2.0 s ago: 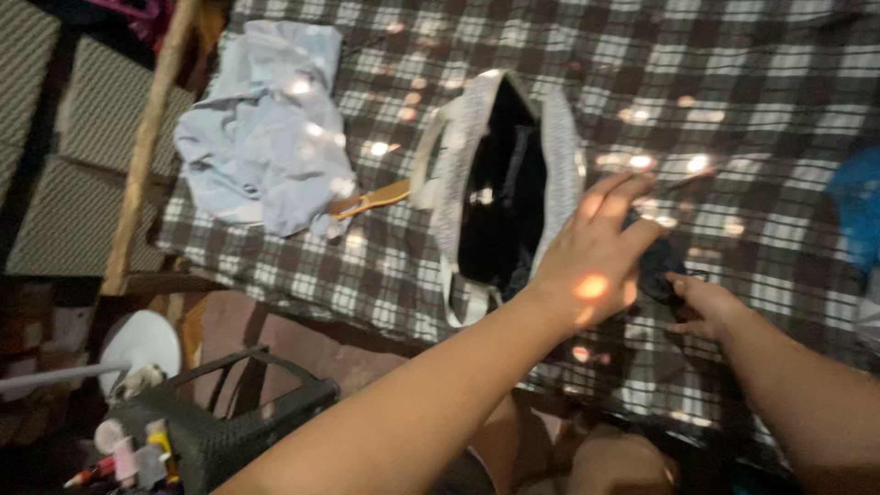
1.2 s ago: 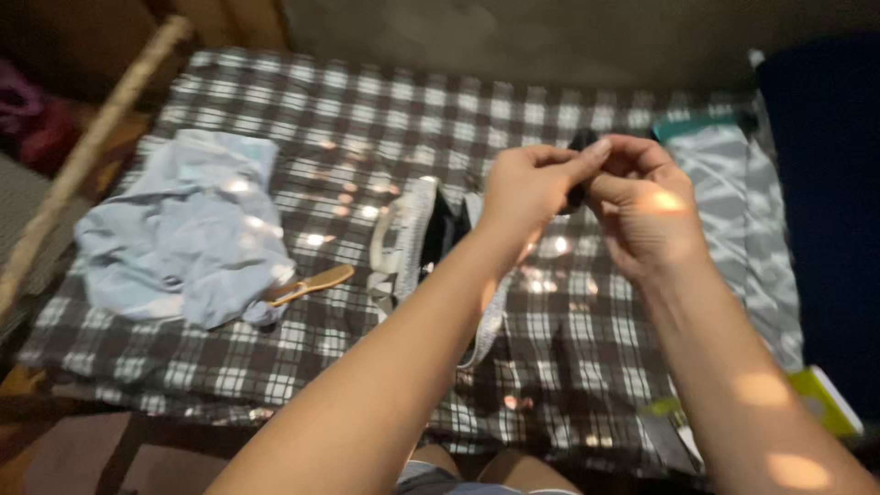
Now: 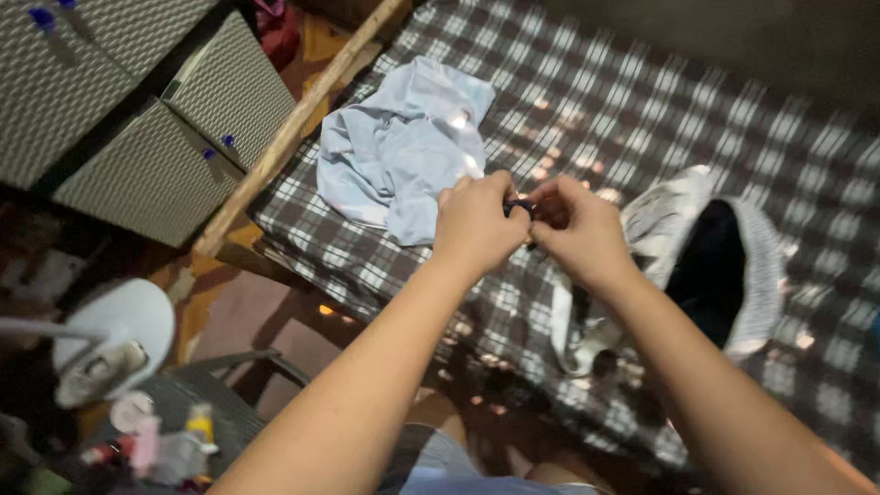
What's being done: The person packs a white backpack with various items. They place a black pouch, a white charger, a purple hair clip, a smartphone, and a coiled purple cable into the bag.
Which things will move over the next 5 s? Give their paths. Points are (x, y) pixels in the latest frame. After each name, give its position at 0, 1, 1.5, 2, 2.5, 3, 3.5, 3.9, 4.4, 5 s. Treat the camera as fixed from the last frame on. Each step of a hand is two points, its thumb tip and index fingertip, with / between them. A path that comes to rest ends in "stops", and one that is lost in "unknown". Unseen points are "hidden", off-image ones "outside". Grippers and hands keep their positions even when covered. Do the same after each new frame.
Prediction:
black drawstring pouch: (520, 208) (482, 223) hidden hidden hidden (594, 218) (432, 99) (321, 50) outside outside
orange comb: hidden (529, 220) (807, 237) (779, 254) (709, 260) stops
white backpack: (694, 268) (694, 268) (676, 278) (674, 285) (670, 285) (630, 249) stops
left hand: (517, 214)/(504, 207) (494, 223)/(480, 218) (666, 232)/(641, 195) (662, 260)/(644, 237) (647, 257)/(635, 236) (633, 123)/(640, 142) (429, 37)/(431, 69) (326, 15)/(331, 30) outside outside
right hand: (532, 227)/(534, 206) (528, 239)/(523, 224) (791, 246)/outside (778, 254)/(799, 254) (762, 245)/(768, 248) (646, 170)/(641, 156) (450, 71)/(450, 50) (322, 6)/(327, 7) outside outside

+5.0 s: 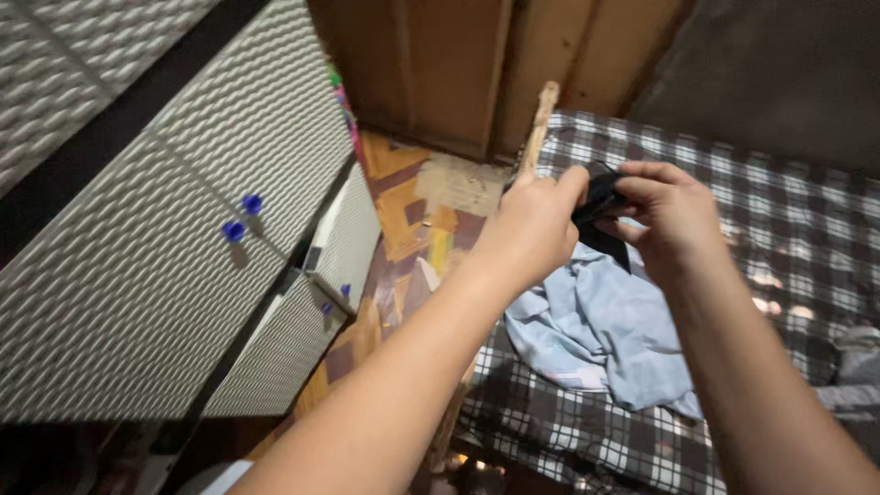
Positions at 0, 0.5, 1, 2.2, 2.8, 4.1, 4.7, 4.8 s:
black drawstring pouch: (601, 213) (563, 154) (520, 105) outside outside outside outside outside
brown wooden door: (413, 71) (413, 71) (413, 71) (413, 71) outside outside (182, 40) (182, 40)
left hand: (566, 214)/(581, 190) (557, 111)/(568, 100) (523, 68)/(534, 63) outside outside outside outside outside
right hand: (624, 184)/(624, 170) (560, 177)/(591, 149) (542, 101)/(553, 103) outside outside outside outside outside

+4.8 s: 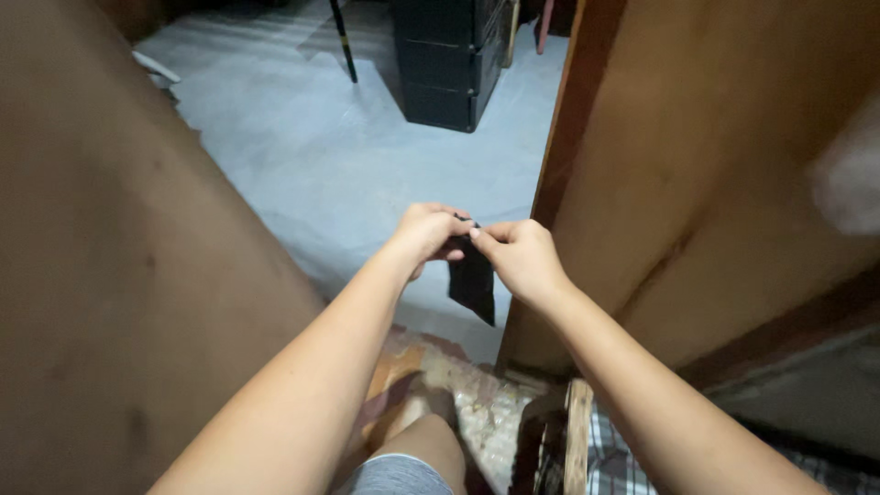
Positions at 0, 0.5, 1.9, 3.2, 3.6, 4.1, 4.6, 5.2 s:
black drawstring pouch: (472, 275) (401, 113) outside outside outside outside outside outside
left hand: (468, 221)/(471, 219) (386, 110)/(388, 105) outside outside outside outside outside outside
right hand: (473, 233)/(475, 238) (407, 108)/(401, 98) outside outside outside outside outside outside

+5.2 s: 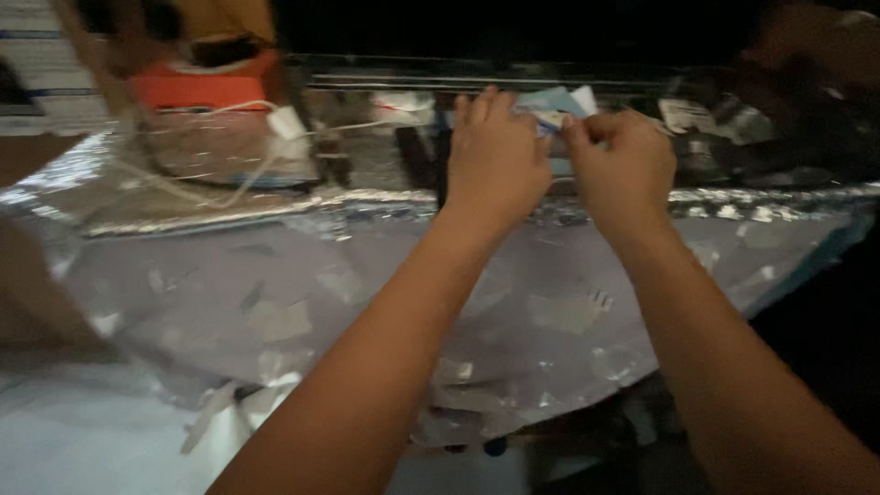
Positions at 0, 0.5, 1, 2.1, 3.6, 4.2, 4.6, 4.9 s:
black drawstring pouch: (443, 172) (443, 172) (443, 172) (443, 172) (376, 323) (165, 466) outside outside
wire-frame eyeglasses: hidden hidden hidden (471, 149) (463, 239) (234, 317) outside outside
left hand: (547, 141)/(529, 123) (695, 161)/(678, 153) (680, 180)/(664, 182) (457, 125)/(493, 110) (367, 309)/(357, 294) (114, 426)/(101, 387) outside outside
right hand: (566, 117)/(582, 131) (697, 114)/(705, 111) (648, 163)/(671, 152) (521, 198)/(526, 189) (511, 233)/(492, 249) (286, 284)/(254, 319) outside outside

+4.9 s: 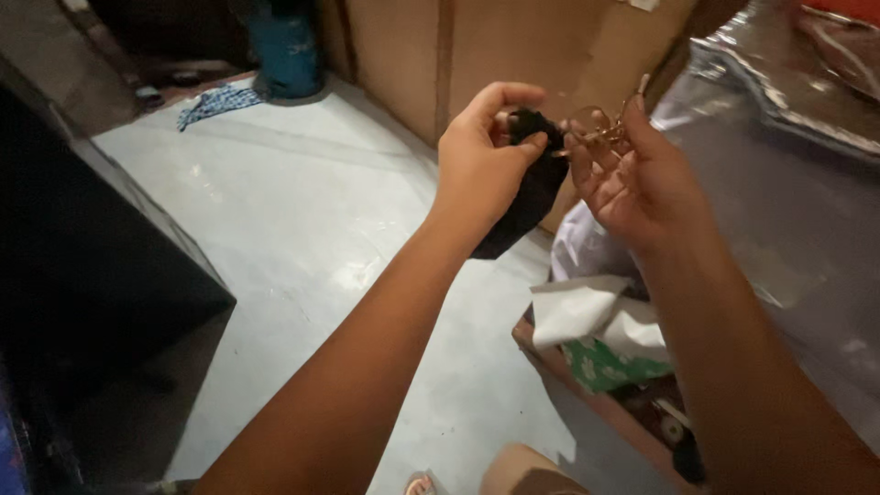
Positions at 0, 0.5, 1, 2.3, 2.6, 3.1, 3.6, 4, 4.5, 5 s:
black drawstring pouch: (525, 190) (492, 111) (428, 56) outside outside outside outside outside outside outside
wire-frame eyeglasses: (605, 132) (515, 15) outside outside outside hidden hidden hidden hidden hidden
left hand: (540, 138)/(541, 106) (481, 48)/(477, 43) outside outside outside outside outside outside outside outside
right hand: (640, 102)/(599, 120) outside/(512, 7) outside outside outside outside outside outside outside outside

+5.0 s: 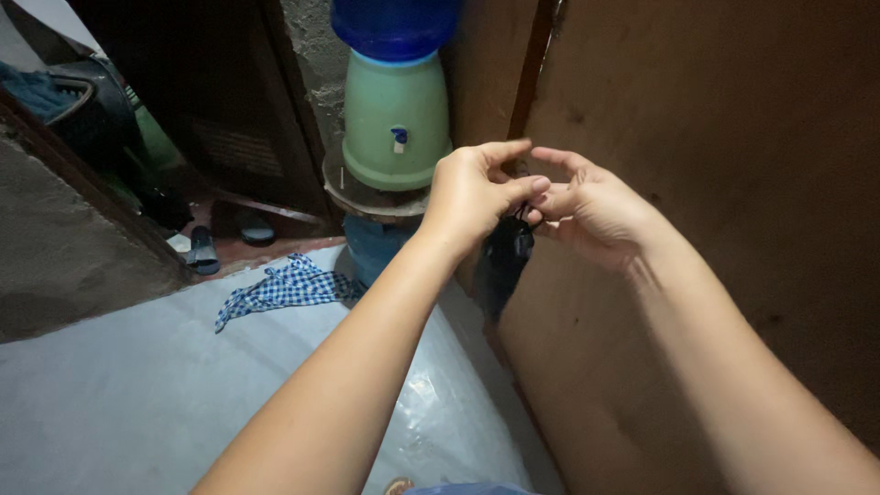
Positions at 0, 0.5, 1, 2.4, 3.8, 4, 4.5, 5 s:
black drawstring pouch: (503, 264) (531, 253) (554, 222) (564, 116) (658, 39) (639, 19) (619, 2) outside
brown wooden door: (687, 234) (687, 234) (687, 234) (676, 184) (772, 74) hidden hidden hidden
left hand: (541, 186)/(528, 141) (549, 190)/(537, 201) (552, 170)/(554, 178) (576, 82)/(570, 95) (651, 5)/(656, 4) outside outside outside
right hand: (536, 208)/(532, 154) (558, 196)/(559, 131) (581, 172)/(571, 150) (586, 74)/(582, 70) outside outside outside outside

